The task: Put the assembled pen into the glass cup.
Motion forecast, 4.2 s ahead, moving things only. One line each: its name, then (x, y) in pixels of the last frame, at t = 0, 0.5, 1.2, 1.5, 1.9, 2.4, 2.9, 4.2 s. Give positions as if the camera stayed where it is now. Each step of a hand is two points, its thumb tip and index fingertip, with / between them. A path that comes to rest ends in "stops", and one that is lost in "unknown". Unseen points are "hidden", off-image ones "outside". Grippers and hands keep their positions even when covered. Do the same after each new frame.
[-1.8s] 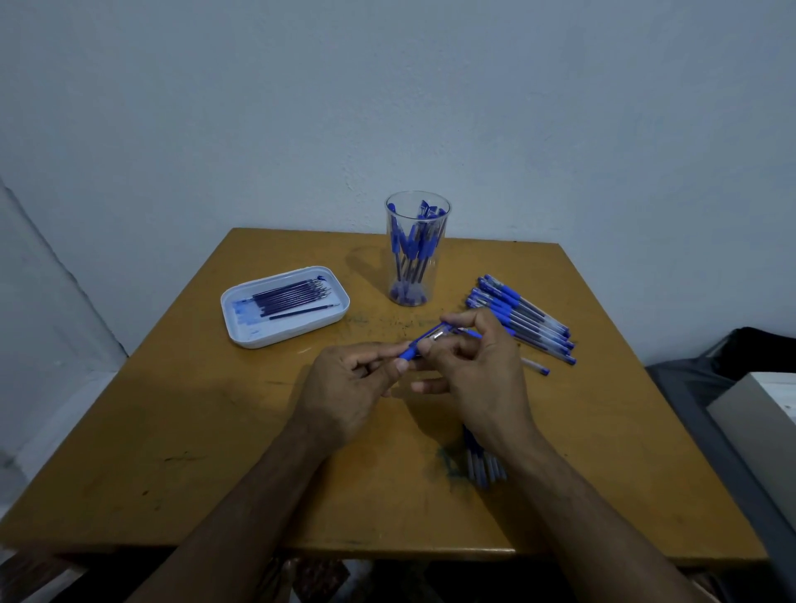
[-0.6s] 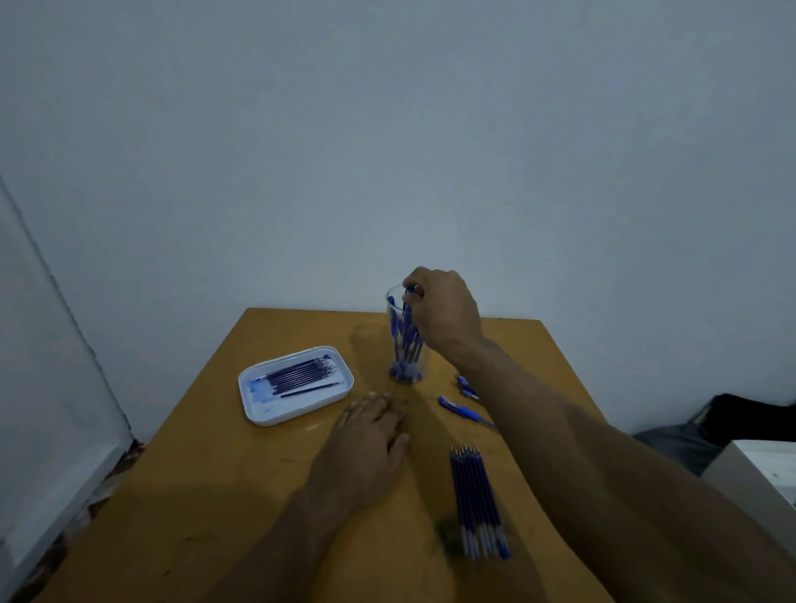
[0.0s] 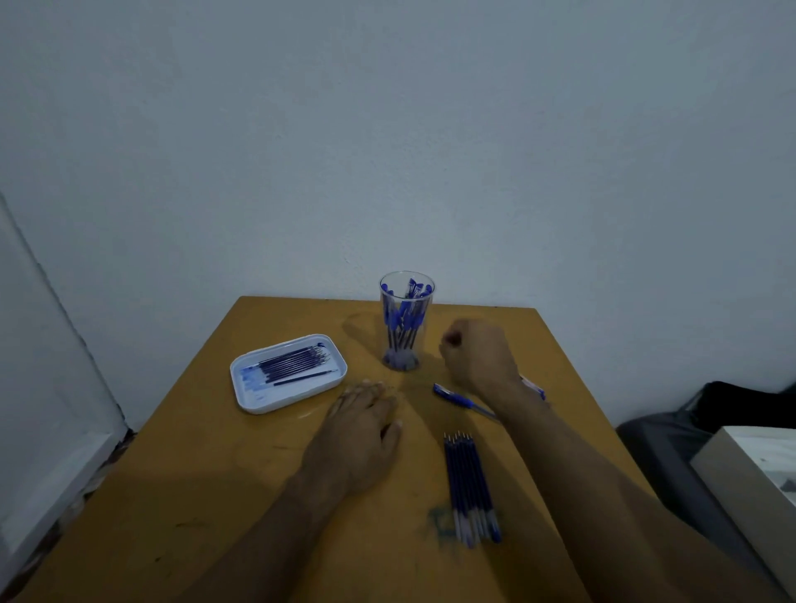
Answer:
blue gel pen: (473, 405) (473, 394) (397, 439) (392, 436) (390, 439) (380, 428) (371, 424) (384, 438)
clear pen cap with blue clip: (444, 392) (444, 379) (425, 408) (419, 410) (420, 412) (434, 390) (398, 431) (400, 431)
small metal pen tip: hidden hidden hidden hidden hidden (398, 400) (390, 397) (412, 414)
left hand: (399, 416)/(396, 388) (401, 415)/(397, 388) (405, 433)/(412, 425) (399, 434)/(408, 446) (402, 433)/(407, 452) (383, 419)/(399, 416) (373, 417)/(389, 417) (393, 427)/(411, 429)
right hand: (449, 337)/(447, 343) (460, 381)/(457, 376) (413, 407)/(415, 416) (412, 413)/(410, 413) (416, 410)/(416, 416) (440, 383)/(432, 390) (404, 438)/(395, 424) (408, 418)/(401, 398)

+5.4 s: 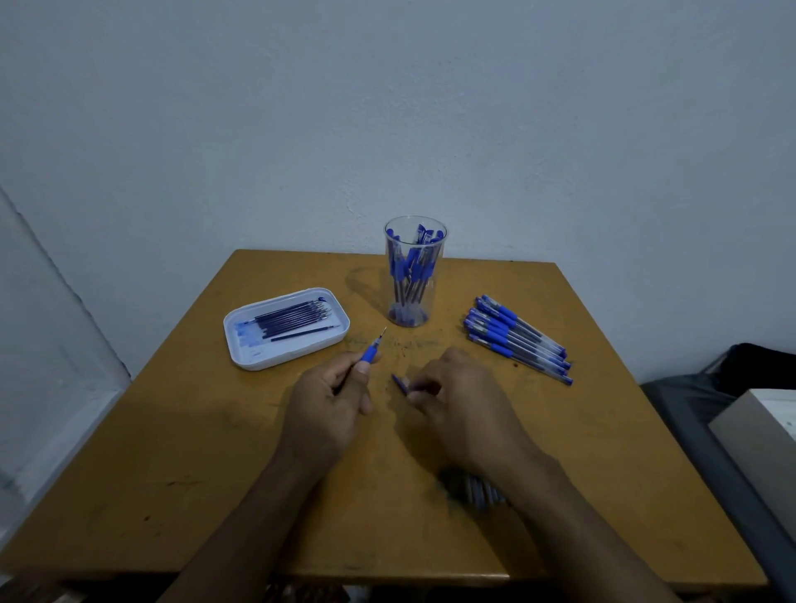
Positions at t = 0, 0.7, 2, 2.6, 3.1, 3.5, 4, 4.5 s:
blue gel pen: (358, 367) (372, 373) (373, 383) (376, 384) (324, 350) (181, 320) (159, 318) (277, 323)
small metal pen tip: (409, 399) (406, 416) stops
blue ink refill: (379, 337) (396, 344) (512, 442) (505, 441) hidden hidden hidden hidden
blue ink refill: (303, 333) (303, 333) (303, 333) (303, 333) (303, 333) (303, 333) (290, 333) (356, 327)
left hand: (362, 359)/(381, 350) (380, 372)/(395, 370) (381, 377)/(390, 385) (383, 380)/(392, 385) (330, 342)/(340, 347) (182, 311)/(195, 315) (164, 309)/(172, 315) (280, 316)/(289, 311)
right hand: (411, 386)/(405, 382) (414, 361)/(407, 351) (498, 390)/(495, 401) (491, 390)/(492, 377) (419, 367)/(422, 351) (309, 322)/(301, 319) (294, 329)/(287, 323) (359, 324)/(342, 329)

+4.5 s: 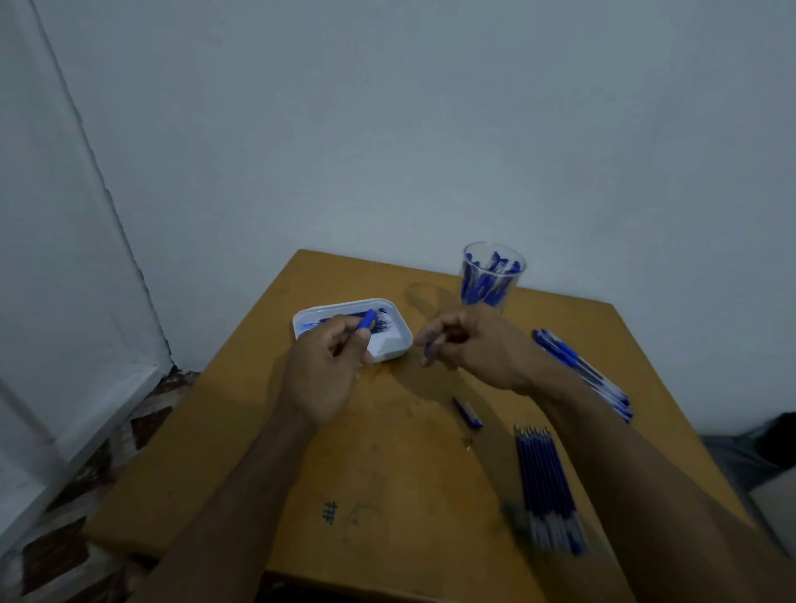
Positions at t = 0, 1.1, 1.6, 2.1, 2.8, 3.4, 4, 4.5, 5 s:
blue gel pen: (357, 332) (468, 405) (472, 407) (453, 387) (469, 408) stops
small metal pen tip: (468, 443) (468, 443) (468, 443) (468, 443) (517, 383) (507, 395) (509, 402) stops
blue ink refill: (434, 348) (566, 356) (535, 373) (481, 359) (504, 390) hidden hidden hidden hidden
left hand: (362, 326)/(368, 322) (477, 407)/(490, 398) (482, 410)/(495, 402) (461, 386)/(475, 383) (476, 410)/(491, 399) (478, 413)/(485, 395) (479, 416)/(491, 398) (477, 421)/(491, 398) (481, 410)/(479, 384)
right hand: (438, 345)/(421, 348) (565, 353)/(547, 361) (536, 366)/(521, 376) (499, 394)/(490, 409) (528, 382)/(520, 377) (515, 380)/(514, 412) (512, 390)/(511, 399) stops

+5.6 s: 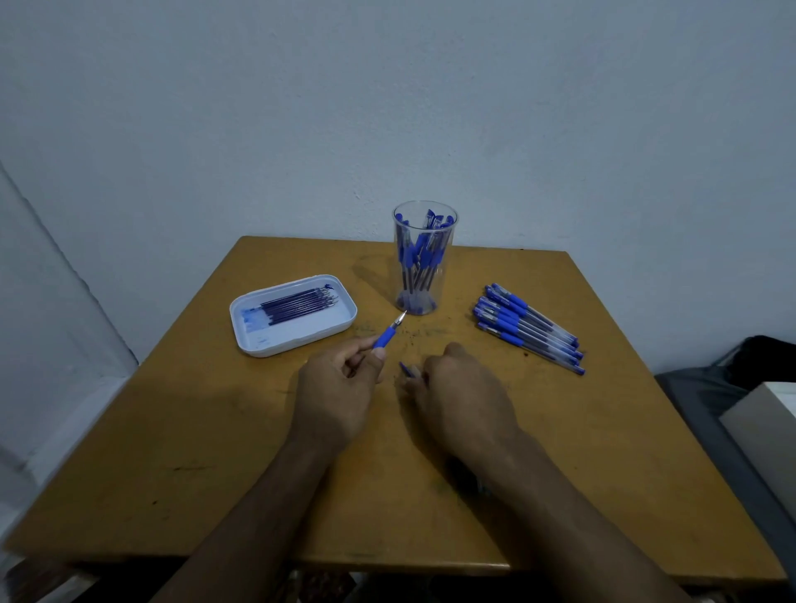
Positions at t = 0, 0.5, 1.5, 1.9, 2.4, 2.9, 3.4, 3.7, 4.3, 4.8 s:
blue gel pen: (374, 348) (393, 355) (412, 365) (441, 340) (473, 165) (422, 254) hidden hidden hidden hidden
blue gel pen: hidden hidden hidden hidden hidden hidden hidden (520, 330) (515, 316) (401, 384)
clear pen cap with blue clip: (410, 373) (452, 338) (446, 339) (465, 314) (511, 124) (432, 206) hidden hidden hidden hidden
clear pen cap with blue clip: hidden hidden hidden hidden hidden hidden hidden hidden (472, 297) (434, 342)
small metal pen tip: (400, 318) (426, 326) hidden hidden hidden hidden hidden hidden hidden hidden
left hand: (379, 347)/(378, 328) (402, 358)/(403, 334) (415, 370)/(419, 344) (406, 356)/(410, 327) (411, 357)/(409, 325) (412, 357)/(407, 324) (411, 357)/(406, 327) (412, 356)/(407, 326) (409, 357)/(406, 330) (408, 355)/(416, 370)
right hand: (406, 374)/(421, 379) (451, 330)/(453, 319) (444, 340)/(453, 328) (455, 317)/(470, 295) (500, 141)/(521, 107) (436, 205)/(429, 202) (485, 255)/(480, 258) (489, 314)/(495, 307) (474, 296)/(478, 290) (420, 343)/(424, 344)

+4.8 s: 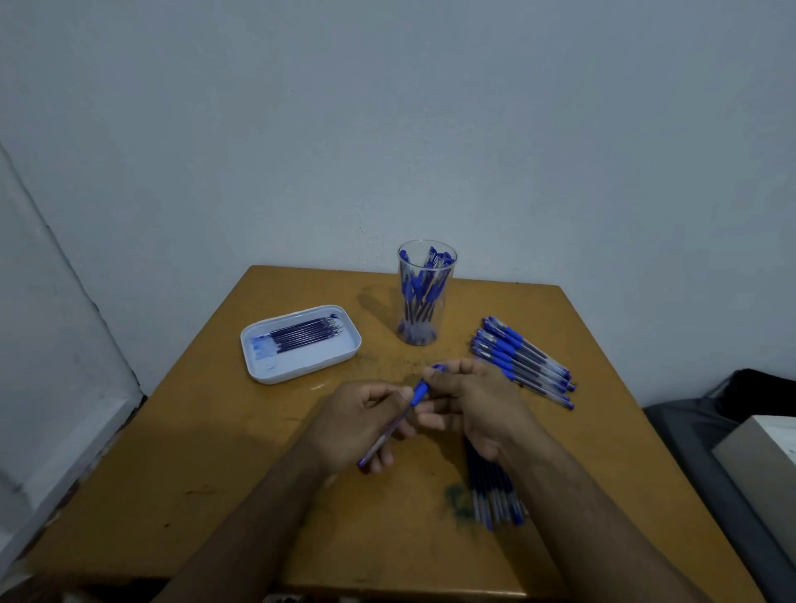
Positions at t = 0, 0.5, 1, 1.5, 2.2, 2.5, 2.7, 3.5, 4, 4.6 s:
blue gel pen: (403, 414) (406, 407) (405, 407) (381, 380) (403, 414) (405, 417) (407, 414) (407, 411) (405, 409) (387, 382)
clear pen cap with blue clip: (434, 374) (440, 387) (441, 390) (437, 402) (426, 407) stops
small metal pen tip: hidden hidden hidden (400, 354) (439, 399) (437, 406) (437, 406) (441, 397) (439, 396) (421, 421)
left hand: (410, 387)/(418, 400) (418, 400)/(425, 417) (418, 400)/(426, 416) (383, 373)/(396, 392) (414, 417)/(418, 404) (416, 420)/(421, 407) (414, 416)/(420, 411) (415, 413)/(420, 409) (415, 411)/(419, 408) (388, 378)/(395, 390)
right hand: (421, 374)/(425, 375) (435, 385)/(431, 389) (442, 380)/(438, 384) (433, 394)/(433, 387) (449, 357)/(438, 405) (434, 382)/(438, 415) (437, 388)/(437, 409) (440, 393)/(438, 394) (438, 388)/(440, 395) (421, 409)/(416, 402)

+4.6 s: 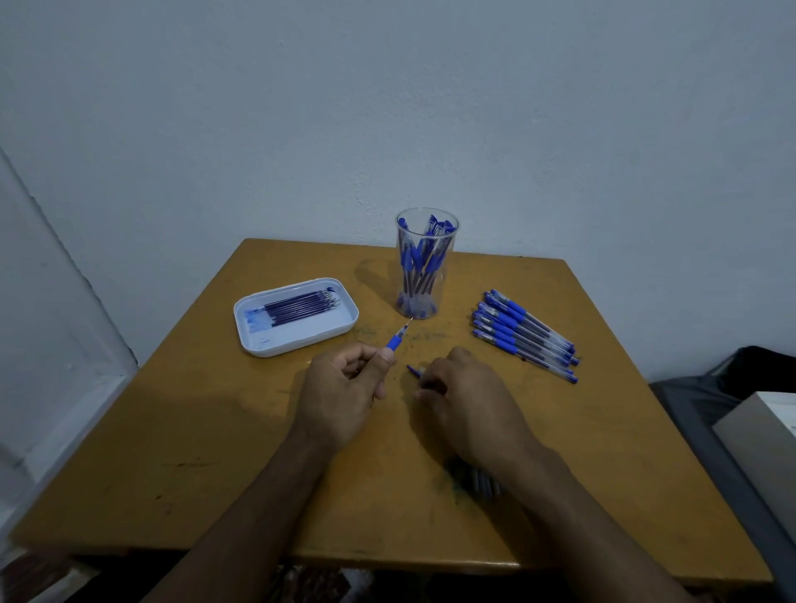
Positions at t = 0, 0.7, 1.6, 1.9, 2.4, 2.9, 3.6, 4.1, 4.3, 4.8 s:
blue gel pen: (384, 353) (393, 363) (401, 372) (402, 371) (404, 371) (404, 372) (305, 317) (171, 304) (167, 303) (183, 300)
blue ink refill: (405, 326) (425, 330) (499, 318) (508, 372) (519, 429) (510, 432) hidden hidden hidden hidden
left hand: (386, 349)/(393, 362) (395, 366)/(404, 360) (401, 371)/(411, 373) (405, 370)/(413, 371) (404, 370)/(414, 370) (406, 370)/(415, 371) (301, 315)/(314, 314) (166, 299)/(180, 299) (161, 299)/(175, 299) (179, 298)/(191, 294)
right hand: (420, 381)/(415, 375) (438, 346)/(431, 342) (505, 312)/(494, 303) (501, 359)/(494, 365) (516, 407)/(521, 426) (508, 409)/(506, 428) (403, 350)/(407, 342) (292, 316)/(280, 308) (290, 316)/(283, 315) (290, 322)/(289, 324)

